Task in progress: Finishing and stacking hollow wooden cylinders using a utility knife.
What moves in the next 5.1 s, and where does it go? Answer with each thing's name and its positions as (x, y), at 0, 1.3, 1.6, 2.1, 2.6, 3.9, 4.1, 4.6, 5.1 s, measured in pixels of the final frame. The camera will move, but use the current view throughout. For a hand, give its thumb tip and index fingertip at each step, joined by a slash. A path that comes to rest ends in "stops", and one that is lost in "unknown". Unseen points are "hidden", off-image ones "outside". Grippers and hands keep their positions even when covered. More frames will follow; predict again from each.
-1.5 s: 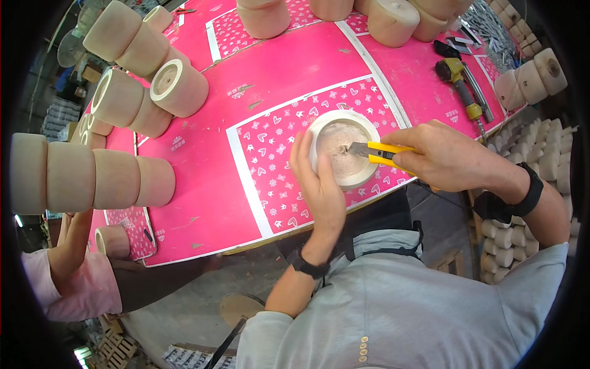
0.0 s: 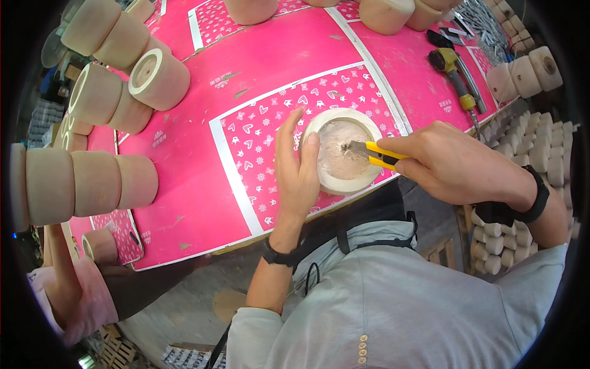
yellow utility knife: (389, 159) (396, 165) (390, 158) (414, 144) (401, 156) (413, 161) (434, 112) (411, 110) (409, 111)
hollow wooden cylinder: (342, 151) (348, 155) (348, 155) (350, 155) (347, 155) (348, 154) (346, 154) (284, 124) (125, 61)
left hand: (309, 137)/(301, 113) (322, 136)/(328, 116) (321, 143)/(320, 121) (345, 152)/(341, 149) (300, 142)/(302, 140) (327, 156)/(319, 126) (349, 183)/(337, 157) (286, 170)/(259, 145) (126, 71)/(105, 68)
right hand: (411, 164)/(394, 152) (405, 166)/(394, 159) (410, 163)/(391, 150) (429, 148)/(413, 135) (418, 160)/(400, 149) (420, 159)/(395, 147) (440, 113)/(425, 98) (415, 107)/(412, 97) (415, 113)/(415, 101)

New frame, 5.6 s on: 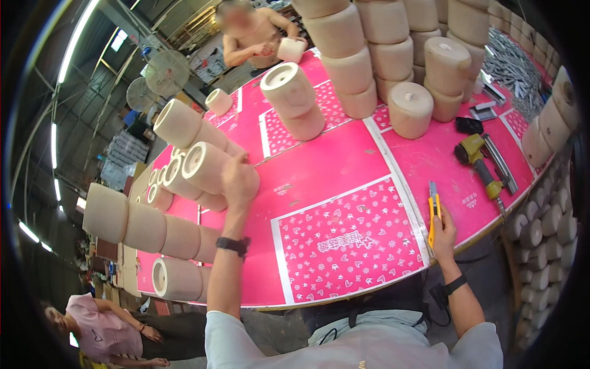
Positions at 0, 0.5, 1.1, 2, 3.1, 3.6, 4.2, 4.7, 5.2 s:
yellow utility knife: (434, 214) (435, 215) (436, 215) (421, 210) (368, 250) (358, 257) (361, 263) stops
hollow wooden cylinder: (410, 110) (410, 110) (407, 112) (387, 217) (348, 251) stops
left hand: (251, 166)/(244, 154) (387, 131)/(378, 107) (401, 113)/(387, 103) (366, 213)/(360, 194) (329, 238)/(331, 222) (330, 238)/(333, 223) (327, 241)/(327, 225) (324, 245)/(321, 229) (322, 241)/(320, 224)
right hand: (437, 216)/(441, 202) (437, 219)/(441, 206) (438, 221)/(442, 209) (418, 215)/(420, 205) (377, 258)/(365, 241) (362, 264)/(357, 250) (364, 268)/(365, 256) (355, 271)/(358, 261) (362, 270)/(362, 259)

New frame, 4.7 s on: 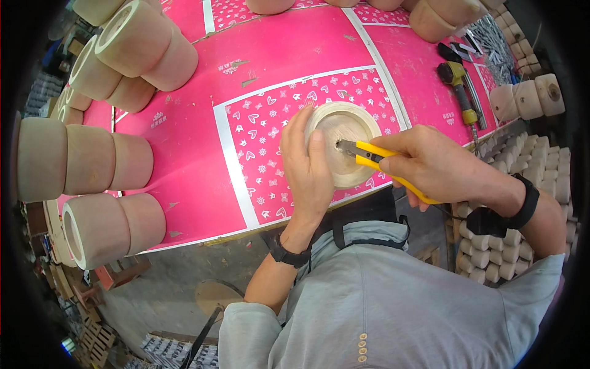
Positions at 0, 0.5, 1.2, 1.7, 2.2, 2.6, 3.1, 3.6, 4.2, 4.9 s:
yellow utility knife: (383, 161) (389, 160) (387, 160) (400, 150) (398, 159) (393, 156) (386, 161) (388, 162) (391, 168) (393, 164)
left hand: (318, 131)/(309, 109) (312, 125)/(304, 103) (318, 140)/(319, 115) (326, 167)/(307, 138) (325, 139)/(316, 113) (319, 127)/(312, 102) (316, 142)/(308, 117) (315, 137)/(314, 112) (316, 147)/(312, 120) (320, 161)/(313, 132)
right hand: (390, 165)/(375, 153) (400, 162)/(383, 150) (397, 161)/(379, 148) (408, 155)/(394, 146) (409, 161)/(393, 150) (407, 161)/(392, 149) (397, 164)/(380, 145) (398, 164)/(378, 145) (397, 170)/(382, 150) (408, 168)/(392, 150)

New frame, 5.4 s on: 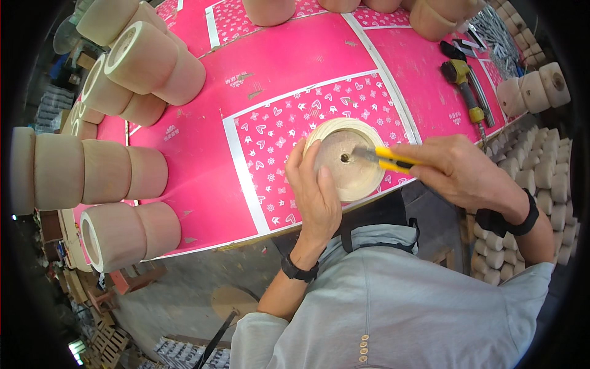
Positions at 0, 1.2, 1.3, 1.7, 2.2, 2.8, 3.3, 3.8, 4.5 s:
yellow utility knife: (398, 161) (418, 121) (418, 120) (419, 120) (420, 123) (417, 122) (416, 125) (430, 122) (445, 121)
hollow wooden cylinder: (345, 160) (292, 122) (222, 76) (70, 62) (76, 74) stops
hollow wooden cylinder: (454, 7) (454, 7) (454, 7) (454, 7) (454, 7) (454, 7) (454, 7) (454, 7) outside
left hand: (322, 169)/(314, 142) (298, 167)/(270, 134) (233, 124)/(188, 94) (78, 53)/(52, 69) (75, 68)/(57, 75) outside outside (431, 4)/outside outside
right hand: (421, 166)/(403, 146) (423, 121)/(417, 115) (423, 121)/(416, 115) (424, 125)/(418, 118) (425, 128)/(421, 120) (422, 127)/(417, 119) (418, 131)/(416, 122) (432, 126)/(430, 119) (441, 125)/(443, 118)

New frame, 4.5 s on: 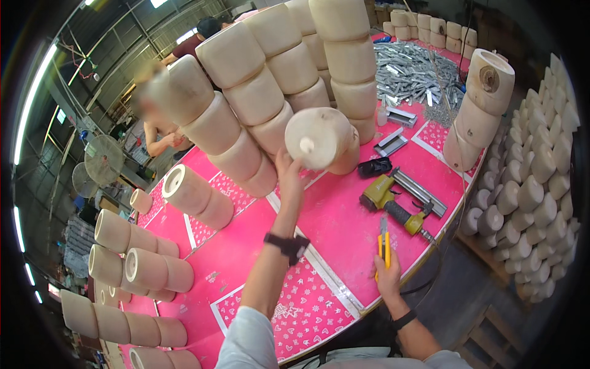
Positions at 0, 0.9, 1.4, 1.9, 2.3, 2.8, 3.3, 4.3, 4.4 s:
yellow utility knife: (384, 248) (380, 258) (382, 252) (385, 250) (386, 249) (300, 318) (271, 335) (264, 343) (265, 343)
hollow wooden cylinder: (318, 138) (297, 270) (259, 331) (266, 329) stops
left hand: (299, 153)/(288, 145) (301, 293)/(287, 283) (268, 340)/(245, 315) (266, 328)/(250, 308) (265, 327)/(251, 307) (245, 323)/(246, 308) stops
right hand: (380, 256)/(383, 245) (373, 264)/(374, 255) (378, 257)/(378, 254) (380, 253)/(381, 250) (382, 250)/(382, 250) (303, 321)/(305, 311) (278, 342)/(268, 327) (264, 350)/(262, 334) (267, 350)/(265, 335)

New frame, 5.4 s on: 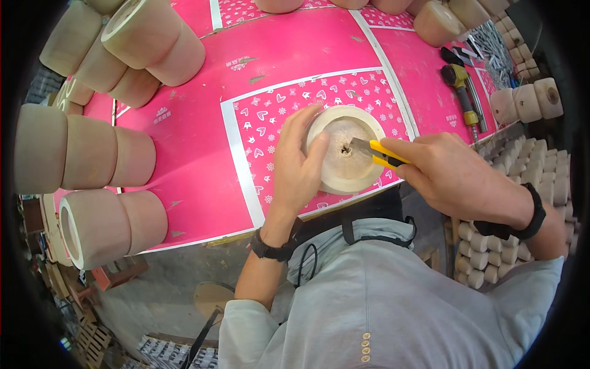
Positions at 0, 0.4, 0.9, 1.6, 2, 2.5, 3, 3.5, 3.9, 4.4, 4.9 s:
yellow utility knife: (390, 157) (385, 173) (394, 177) (394, 182) (399, 184) (404, 173) (396, 167) (387, 162) (387, 175) (399, 173) (397, 181)
hollow wooden cylinder: (346, 149) (348, 153) (348, 154) (349, 160) (352, 163) (347, 154) (347, 152) (348, 153) (352, 153) (354, 156) (357, 155)
left hand: (318, 136)/(314, 107) (326, 150)/(318, 121) (325, 161)/(314, 132) (321, 147)/(320, 122) (326, 165)/(317, 135) (323, 145)/(319, 119) (323, 139)/(315, 111) (322, 152)/(326, 126) (330, 161)/(328, 134) (334, 143)/(342, 123) (328, 157)/(338, 133)
right hand: (414, 169)/(400, 151) (400, 181)/(379, 157) (401, 180)/(382, 162) (399, 187)/(381, 163) (406, 184)/(390, 171) (412, 174)/(394, 153) (406, 174)/(388, 151) (415, 176)/(396, 159) (407, 189)/(394, 168) (417, 183)/(401, 164) (412, 196)/(396, 170)

